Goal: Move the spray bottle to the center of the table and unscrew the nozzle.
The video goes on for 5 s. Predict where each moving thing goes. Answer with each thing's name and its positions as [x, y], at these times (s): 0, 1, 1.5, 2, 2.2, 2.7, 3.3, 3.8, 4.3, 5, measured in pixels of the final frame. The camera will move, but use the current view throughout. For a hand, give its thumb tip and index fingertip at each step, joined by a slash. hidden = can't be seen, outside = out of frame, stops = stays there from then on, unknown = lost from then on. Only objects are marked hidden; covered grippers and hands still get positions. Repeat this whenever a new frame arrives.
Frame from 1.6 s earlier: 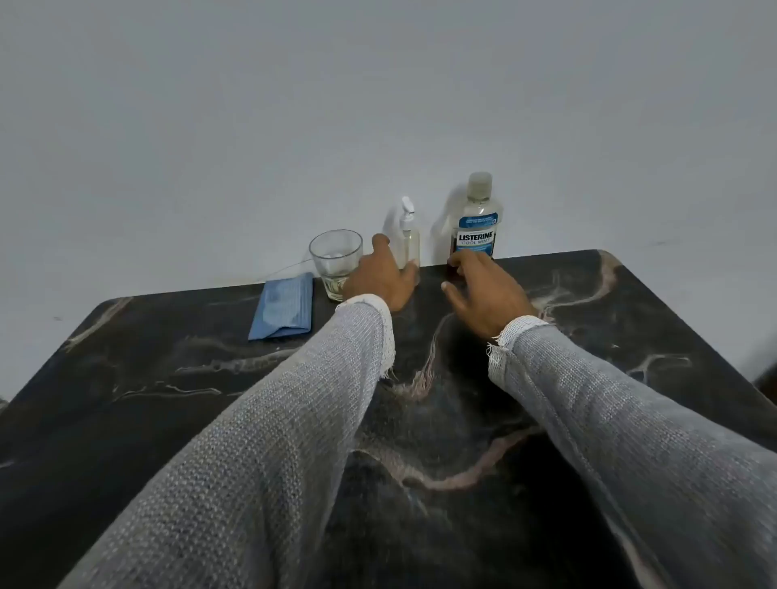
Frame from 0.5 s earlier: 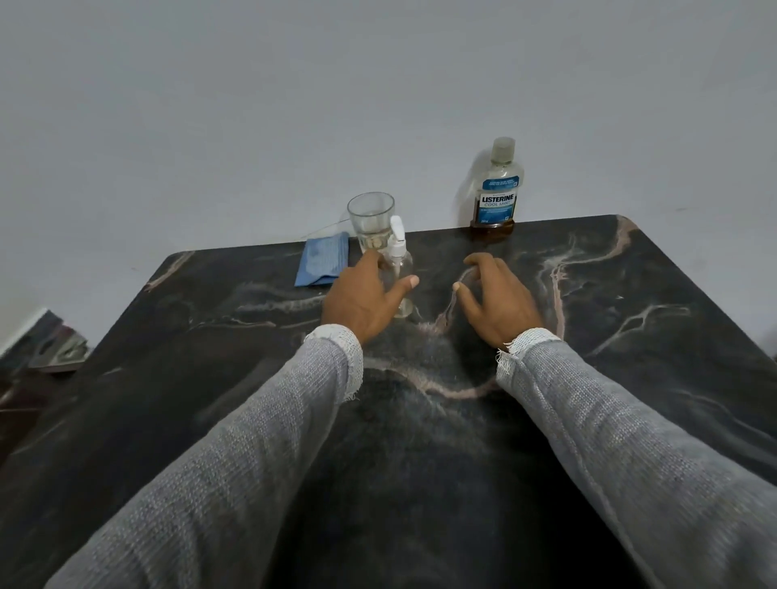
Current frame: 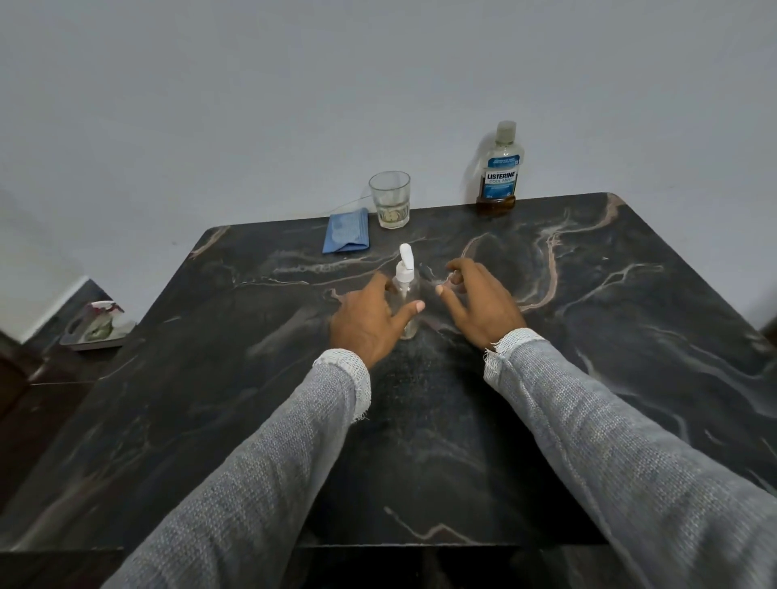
white pump nozzle with tube: [406, 268] [392, 268] [394, 270] [395, 271] [394, 269] [395, 270] [396, 271] [396, 274] [398, 268] [330, 201]
left hand: [423, 299]/[395, 288] [415, 318]/[399, 298] [410, 320]/[398, 299] [409, 321]/[398, 300] [407, 321]/[398, 305] [406, 320]/[396, 302] [375, 295]/[369, 265] [383, 277]/[385, 257] [405, 282]/[392, 263] [346, 202]/[321, 198]
right hand: [438, 288]/[447, 268] [382, 276]/[405, 271] [388, 282]/[396, 266] [390, 282]/[400, 267] [386, 280]/[398, 268] [394, 284]/[397, 267] [389, 313]/[399, 278] stops

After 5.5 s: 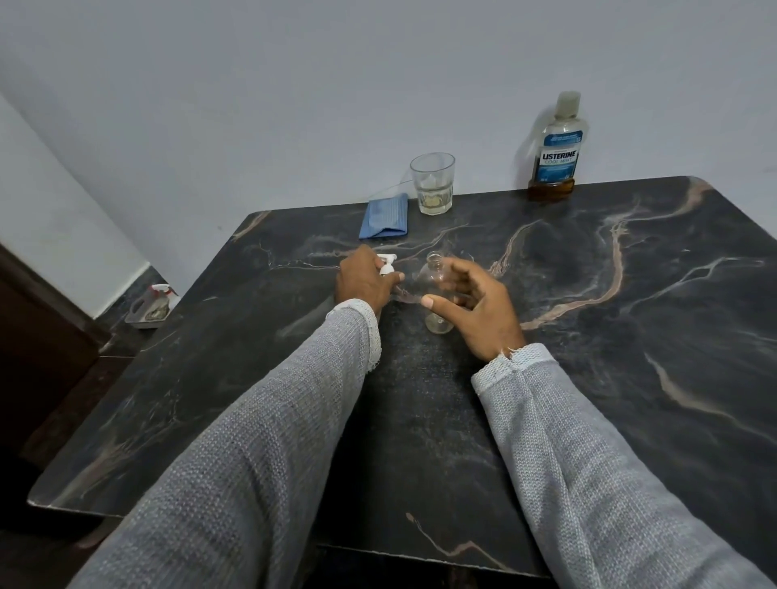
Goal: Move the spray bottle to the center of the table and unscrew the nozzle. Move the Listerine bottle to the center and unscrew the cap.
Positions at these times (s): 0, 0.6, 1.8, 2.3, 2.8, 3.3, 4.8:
Listerine bottle: [557, 157] [557, 157] [557, 157] [557, 154] [567, 185] [554, 298] [521, 330]
translucent Listerine cap: [568, 104] [568, 104] [568, 104] [568, 106] [585, 125] [570, 219] [538, 259]
left hand: [402, 273]/[380, 268] [407, 281]/[381, 273] [470, 204]/[460, 173] [480, 199]/[472, 170] [435, 224]/[427, 198] [397, 308]/[395, 267] [529, 372]/[525, 332]
right hand: [423, 300]/[438, 260] [422, 301]/[438, 261] [560, 146]/[585, 117] [550, 152]/[573, 114] [560, 177]/[583, 130] [546, 286]/[566, 225] [509, 268]/[508, 256]

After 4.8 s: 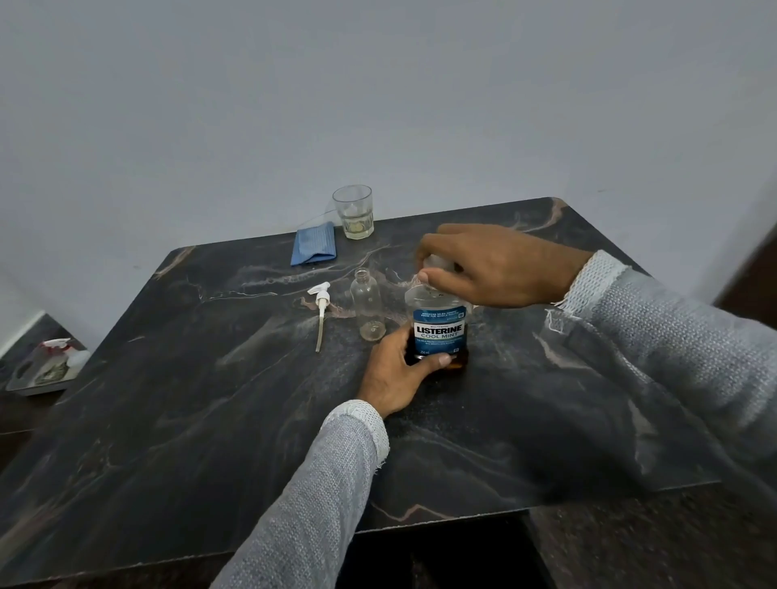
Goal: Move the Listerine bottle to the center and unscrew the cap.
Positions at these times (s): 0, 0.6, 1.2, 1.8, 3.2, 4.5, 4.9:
translucent Listerine cap: [438, 264] hidden hidden [438, 265] [441, 263] [540, 301] [539, 309]
right hand: [418, 272]/[418, 264] [404, 263]/[418, 264] [394, 263]/[424, 270] [425, 283]/[407, 263] [434, 276]/[418, 257] [532, 305]/[544, 292] [528, 317]/[544, 289]

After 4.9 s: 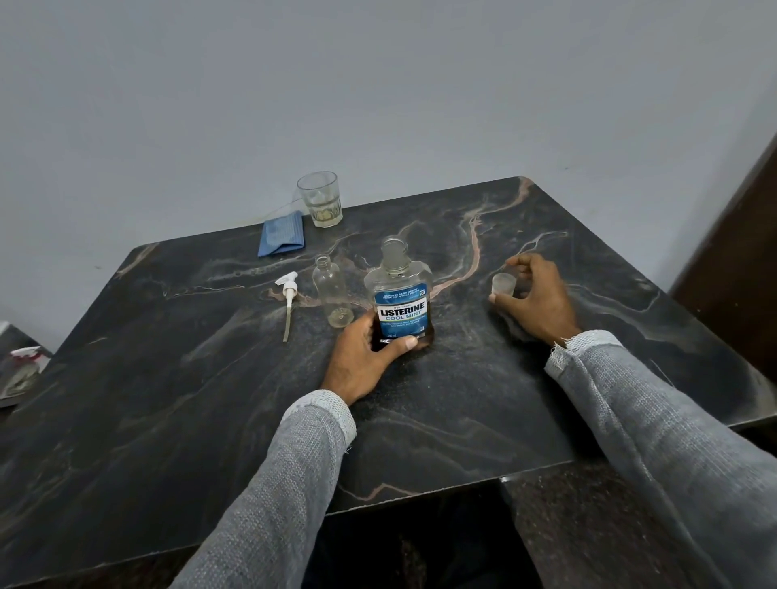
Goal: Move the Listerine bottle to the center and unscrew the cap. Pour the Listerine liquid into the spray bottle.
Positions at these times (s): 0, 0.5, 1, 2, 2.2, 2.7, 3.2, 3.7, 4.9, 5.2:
Listerine bottle: [401, 307] [402, 306] [401, 306] [400, 254] [394, 244] [385, 238] [386, 238] [387, 234] [382, 232] [382, 230]
left hand: [415, 342]/[403, 313] [369, 331]/[364, 312] [334, 309]/[305, 292] [346, 314]/[328, 286] [346, 314]/[328, 287] [349, 315]/[328, 286] [353, 315]/[335, 288] stops
right hand: [493, 295]/[507, 266] [422, 315]/[435, 269] [392, 314]/[407, 273] [391, 264]/[394, 221] [391, 262]/[387, 218] [388, 257]/[378, 217] [392, 255]/[376, 213] [395, 247]/[375, 208] [393, 245]/[369, 207] [392, 241]/[369, 205]

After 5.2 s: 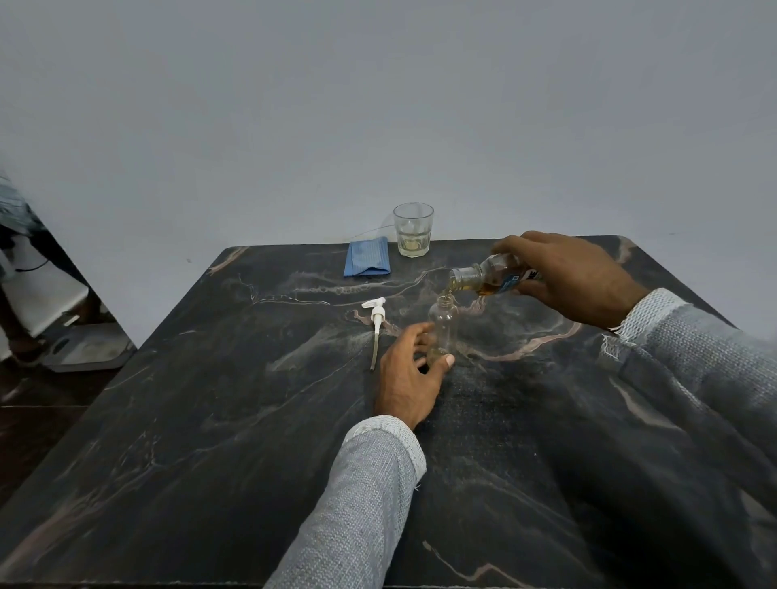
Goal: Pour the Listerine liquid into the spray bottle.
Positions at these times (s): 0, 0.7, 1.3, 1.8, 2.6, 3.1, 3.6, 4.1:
right hand: [513, 287]/[495, 246] [515, 282]/[495, 241] [516, 279]/[497, 240] [515, 277]/[495, 239] [514, 272]/[495, 235] stops

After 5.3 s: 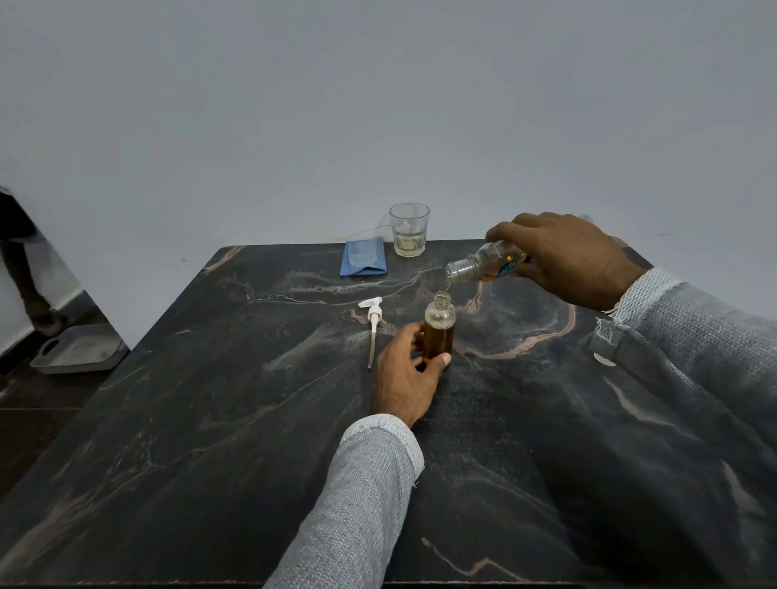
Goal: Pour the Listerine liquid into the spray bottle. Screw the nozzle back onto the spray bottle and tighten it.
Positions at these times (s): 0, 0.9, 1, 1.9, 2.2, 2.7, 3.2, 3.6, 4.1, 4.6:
white pump nozzle with tube: [374, 312] [374, 312] [374, 312] [374, 312] [374, 312] [374, 312] [374, 312] [374, 312] [374, 309] [380, 269]
Listerine bottle: [501, 257] [503, 284] [516, 291] [544, 319] stops
left hand: [447, 354]/[427, 323] [446, 355]/[427, 324] [446, 355]/[427, 325] [445, 357]/[423, 323] [447, 357]/[422, 323] [450, 356]/[419, 320] [443, 352]/[414, 321] [377, 315]/[373, 312] [384, 305]/[371, 319] [386, 278]/[383, 279]
right hand: [510, 268]/[489, 230] [501, 304]/[499, 261] [509, 299]/[513, 263] [547, 326]/[550, 293] [552, 331]/[554, 296] [580, 358]/[597, 345] [552, 383]/[562, 375] [436, 357]/[462, 319] [425, 346]/[447, 318] [425, 347]/[446, 320]

